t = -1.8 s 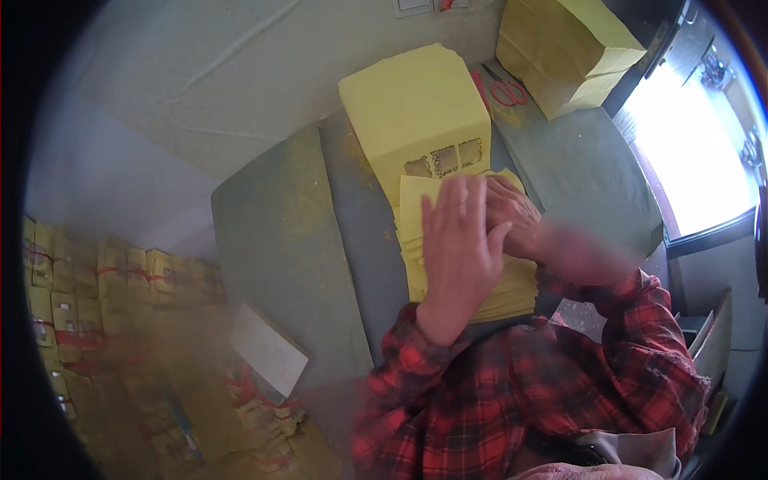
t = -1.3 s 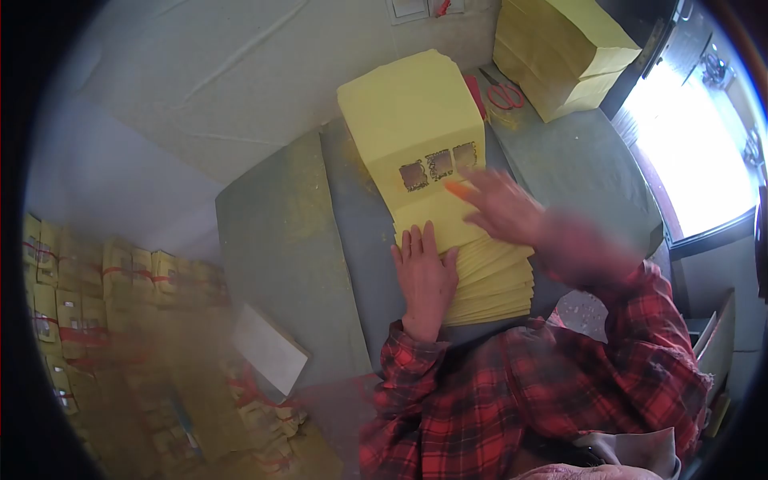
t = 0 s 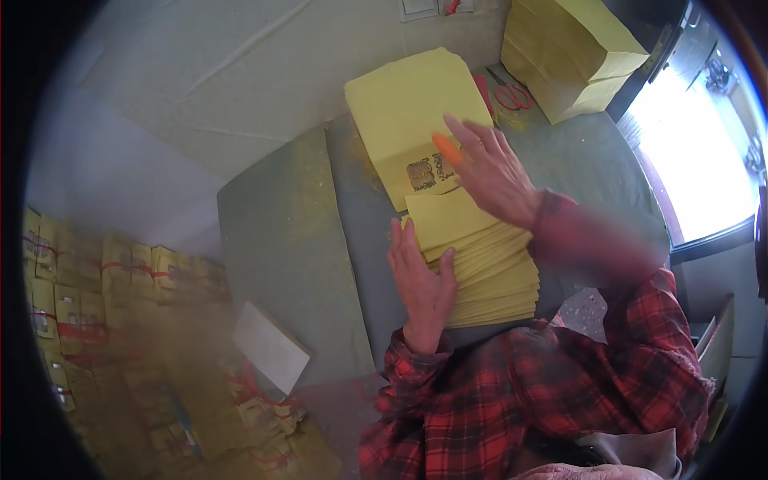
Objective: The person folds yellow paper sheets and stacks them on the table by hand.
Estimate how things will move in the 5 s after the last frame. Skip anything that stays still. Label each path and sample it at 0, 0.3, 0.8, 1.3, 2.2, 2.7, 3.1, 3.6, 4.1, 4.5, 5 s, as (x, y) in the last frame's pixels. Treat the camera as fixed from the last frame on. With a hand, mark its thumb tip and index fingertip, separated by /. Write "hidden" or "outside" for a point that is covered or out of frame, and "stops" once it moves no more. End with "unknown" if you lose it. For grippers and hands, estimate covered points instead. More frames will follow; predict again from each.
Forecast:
yellow paper sheet: (418, 118) (441, 156) (449, 212) hidden hidden hidden hidden hidden hidden hidden hidden
yellow paper sheet: hidden hidden hidden (418, 118) (447, 191) (450, 212) hidden hidden hidden hidden hidden
yellow paper sheet: hidden hidden hidden hidden (418, 112) (429, 136) (451, 210) hidden hidden hidden hidden
yellow paper sheet: hidden hidden hidden hidden hidden hidden hidden (421, 114) (450, 203) (461, 211) (452, 219)
left hand: (448, 253)/(411, 223) (454, 255)/(416, 225) (457, 260)/(422, 229) (454, 260)/(418, 231) (451, 261)/(413, 232) (450, 264)/(415, 234) (451, 263)/(415, 233) (451, 263)/(415, 234) (450, 258)/(412, 227) (479, 242)/(459, 215) (450, 251)/(441, 230)
right hand: (461, 169)/(446, 141) (480, 196)/(472, 180) (456, 140)/(444, 121) (450, 145)/(434, 122) (491, 225)/(484, 213) (464, 166)/(453, 147) (450, 144)/(437, 123) (474, 214)/(463, 201) (482, 226)/(476, 209) (483, 256)/(472, 235) (448, 143)/(435, 122)

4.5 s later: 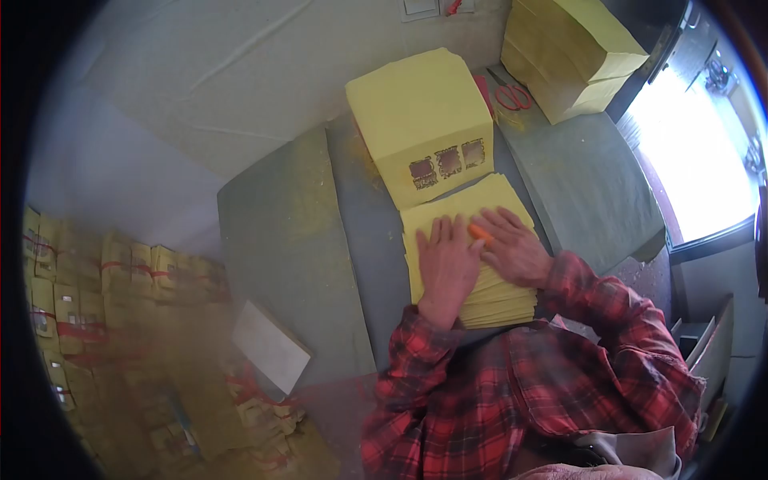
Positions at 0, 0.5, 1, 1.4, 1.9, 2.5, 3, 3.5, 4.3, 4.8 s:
yellow paper sheet: (420, 115) (424, 122) (404, 246) hidden hidden hidden hidden hidden hidden hidden
yellow paper sheet: hidden hidden (415, 127) (447, 216) (454, 217) hidden hidden hidden hidden hidden
yellow paper sheet: hidden hidden hidden (363, 183) (420, 142) (458, 217) (461, 212) hidden hidden hidden
yellow paper sheet: hidden hidden hidden hidden hidden (423, 117) (427, 115) (449, 215) hidden hidden
yellow paper sheet: hidden hidden hidden hidden hidden hidden hidden (425, 111) (438, 135) (454, 207)
left hand: (480, 241)/(460, 215) (452, 250)/(443, 229) (389, 349)/(406, 302) (401, 395)/(427, 350) (444, 251)/(440, 219) (439, 248)/(424, 223) (430, 217)/(415, 192) (427, 246)/(406, 228) (374, 159)/(366, 154) (383, 153)/(378, 150)
right hand: (484, 255)/(473, 234) (450, 143)/(437, 122) (453, 151)/(439, 129) (486, 224)/(472, 208) (455, 157)/(443, 137) (481, 230)/(468, 215) (455, 140)/(444, 118) (459, 191)/(446, 173) (478, 156)/(476, 139) (447, 108)/(447, 91)

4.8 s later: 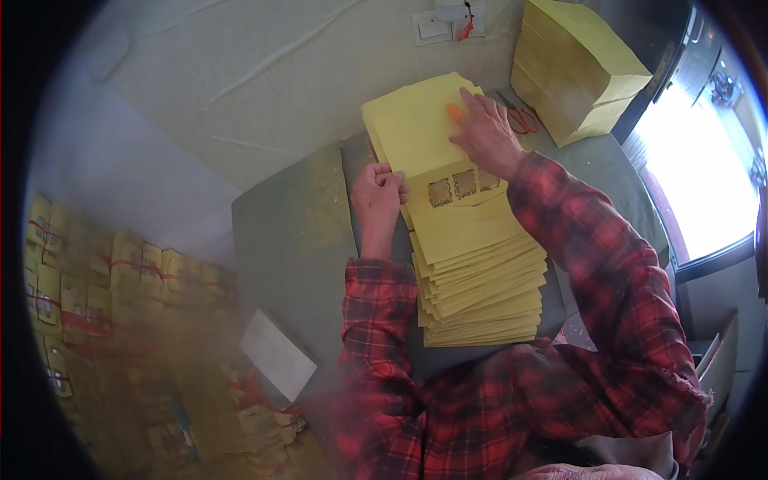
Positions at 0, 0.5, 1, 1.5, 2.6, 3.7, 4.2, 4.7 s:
yellow paper sheet: hidden hidden hidden hidden hidden hidden (435, 141) (458, 232)
left hand: (397, 175)/(391, 171) (391, 169)/(395, 174) (390, 170)/(392, 172) (390, 169)/(395, 175) (464, 283)/(442, 255) unknown
right hand: (458, 133)/(458, 116) (475, 161)/(476, 146) (450, 136)/(451, 120) (469, 155)/(472, 146) (456, 159)/(441, 136) (464, 191)/(442, 163) (482, 244)/(462, 220) (489, 243)/(479, 229)

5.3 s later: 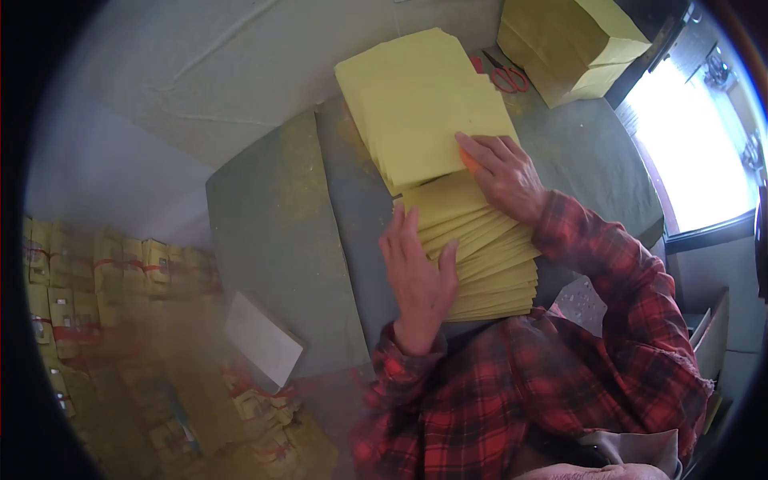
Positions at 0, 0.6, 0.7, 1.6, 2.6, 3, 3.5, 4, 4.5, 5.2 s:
yellow paper sheet: (437, 126) (442, 112) (445, 121) (418, 109) (417, 102) (442, 160) (452, 191) (451, 202) hidden hidden
yellow paper sheet: hidden hidden hidden hidden hidden (417, 95) (417, 95) (410, 104) (428, 197) hidden
left hand: (451, 241)/(415, 206) (378, 145)/(376, 147) (375, 144)/(377, 148) (365, 139)/(373, 146) (367, 137)/(369, 135) (386, 190)/(383, 181) (473, 223)/(463, 197) (442, 240)/(425, 215) outside outside
right hand: (472, 165)/(461, 147) (483, 148)/(475, 133) (484, 159)/(478, 144) (463, 172)/(449, 146) (457, 162)/(445, 139) (488, 187)/(479, 172) (486, 235)/(474, 217) (451, 128)/(433, 103) (457, 170)/(435, 146) (445, 125)/(432, 112)

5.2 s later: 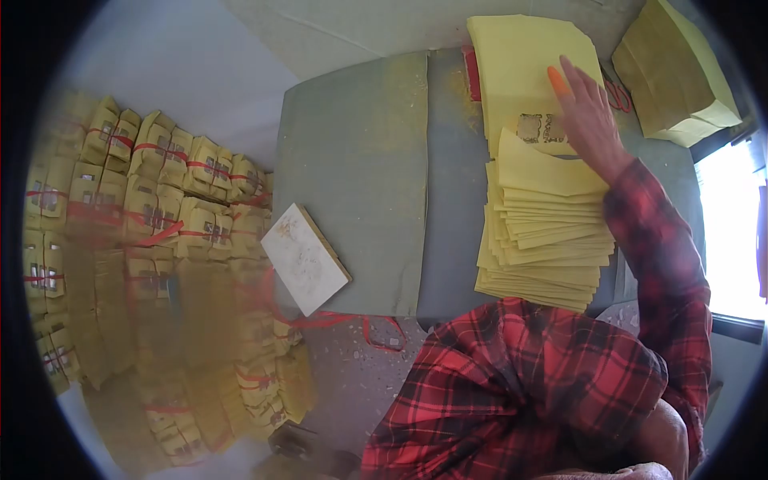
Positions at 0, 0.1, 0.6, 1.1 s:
yellow paper sheet: (530, 79) (533, 85) (537, 174) (551, 184)
left hand: (280, 434)/(276, 439) (295, 424)/(288, 426) (591, 199)/(582, 168) (542, 218)/(529, 181)
right hand: (567, 110)/(559, 94) (569, 107)/(563, 90) (569, 216)/(563, 185) (570, 119)/(564, 88)

